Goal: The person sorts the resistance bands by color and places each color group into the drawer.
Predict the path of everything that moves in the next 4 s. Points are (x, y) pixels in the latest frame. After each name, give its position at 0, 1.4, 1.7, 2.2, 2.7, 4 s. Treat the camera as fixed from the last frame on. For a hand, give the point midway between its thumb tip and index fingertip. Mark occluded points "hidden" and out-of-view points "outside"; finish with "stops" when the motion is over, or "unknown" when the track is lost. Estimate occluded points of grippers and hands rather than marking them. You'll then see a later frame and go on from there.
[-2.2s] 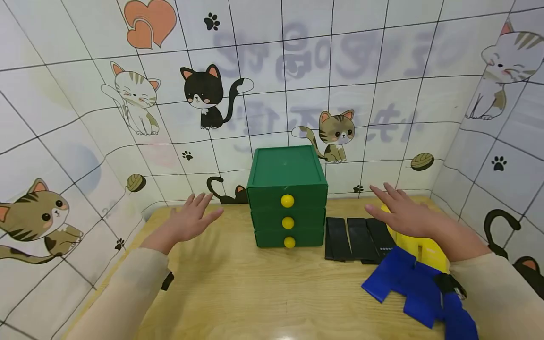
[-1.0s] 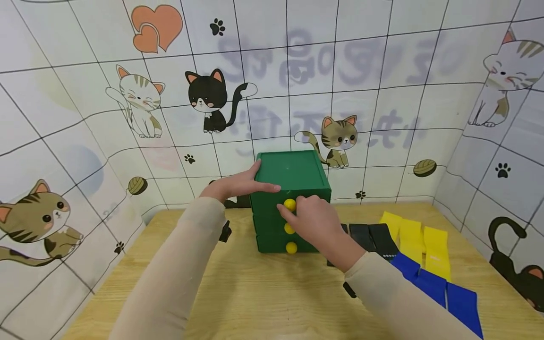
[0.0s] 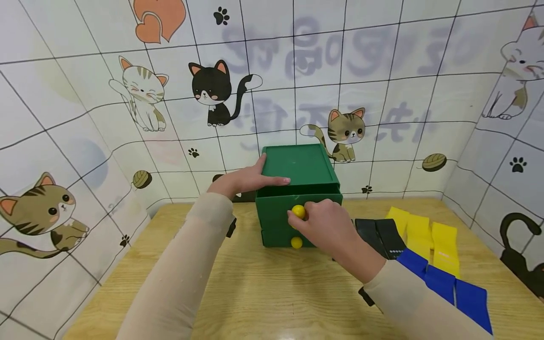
green drawer with yellow knob: (298, 205) (302, 222) (302, 222) (302, 223) (304, 242) (302, 223)
right hand: (303, 223) (302, 250) (302, 248) (302, 247) (308, 283) (351, 220)

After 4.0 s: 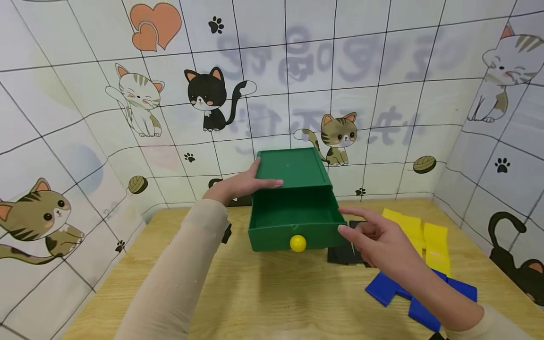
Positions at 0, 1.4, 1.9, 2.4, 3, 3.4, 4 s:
blue resistance band: (463, 294) (463, 294) (463, 294) (469, 308) (445, 248) (407, 232) (379, 213)
right hand: (343, 220) (450, 243) (463, 289) (474, 280) (457, 222) (427, 201) (403, 177)

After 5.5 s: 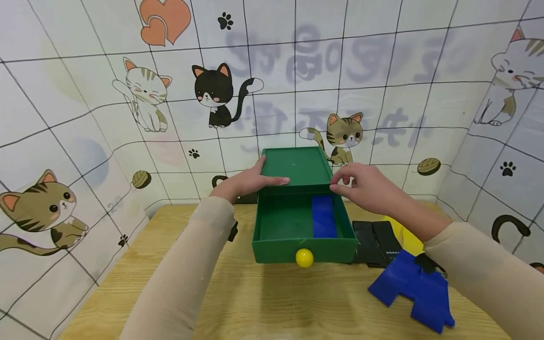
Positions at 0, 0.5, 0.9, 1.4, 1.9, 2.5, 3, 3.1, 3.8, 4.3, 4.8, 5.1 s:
blue resistance band: (431, 299) (431, 299) (431, 299) (431, 299) (431, 299) (433, 299) (437, 292) (438, 289) (439, 294) (439, 294) (436, 268) (435, 250)
right hand: (336, 189) (393, 209) (424, 243) (439, 260) (439, 271) (438, 281) (445, 273) (446, 271) (443, 277) (440, 275) unknown

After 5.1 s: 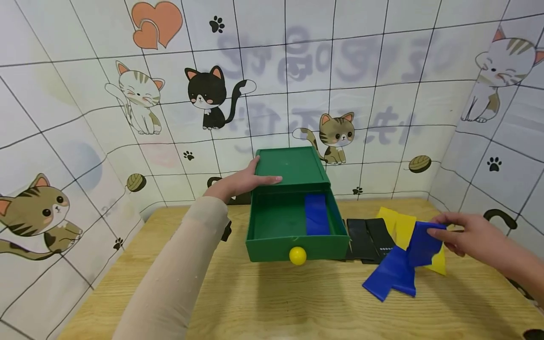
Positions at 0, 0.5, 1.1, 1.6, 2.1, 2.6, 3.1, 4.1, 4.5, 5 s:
blue resistance band: (424, 245) (408, 218) (399, 211) (376, 211) (321, 217) (293, 214) stops
right hand: (432, 230) (422, 195) (412, 180) (383, 172) (319, 179) (291, 186) (295, 194) (296, 192) (313, 180) (369, 187)

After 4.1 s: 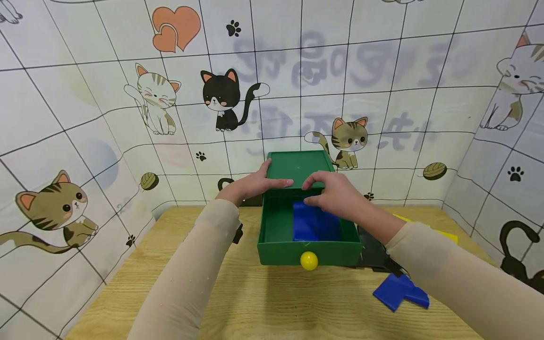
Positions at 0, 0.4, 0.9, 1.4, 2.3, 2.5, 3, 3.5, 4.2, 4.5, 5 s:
blue resistance band: (400, 290) (400, 290) (400, 290) (400, 290) (415, 280) (415, 278) (416, 278) (417, 248) (398, 207) (391, 195) (339, 198)
right hand: (308, 196) (326, 184) (383, 193) (414, 246) (427, 265) (429, 262) (431, 260) (422, 231) (409, 178) (397, 160) (339, 159)

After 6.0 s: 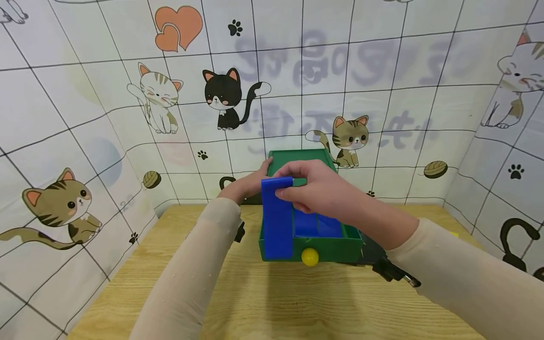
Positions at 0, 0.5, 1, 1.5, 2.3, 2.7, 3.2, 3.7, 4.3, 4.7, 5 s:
green drawer with yellow knob: (309, 231) (309, 231) (309, 231) (309, 231) (309, 231) (309, 231) (310, 230) (308, 222) (302, 197) stops
right hand: (278, 189) (285, 192) (285, 195) (284, 194) (294, 187) (303, 212) (314, 262) (311, 246) (307, 203) (308, 203) (304, 216)

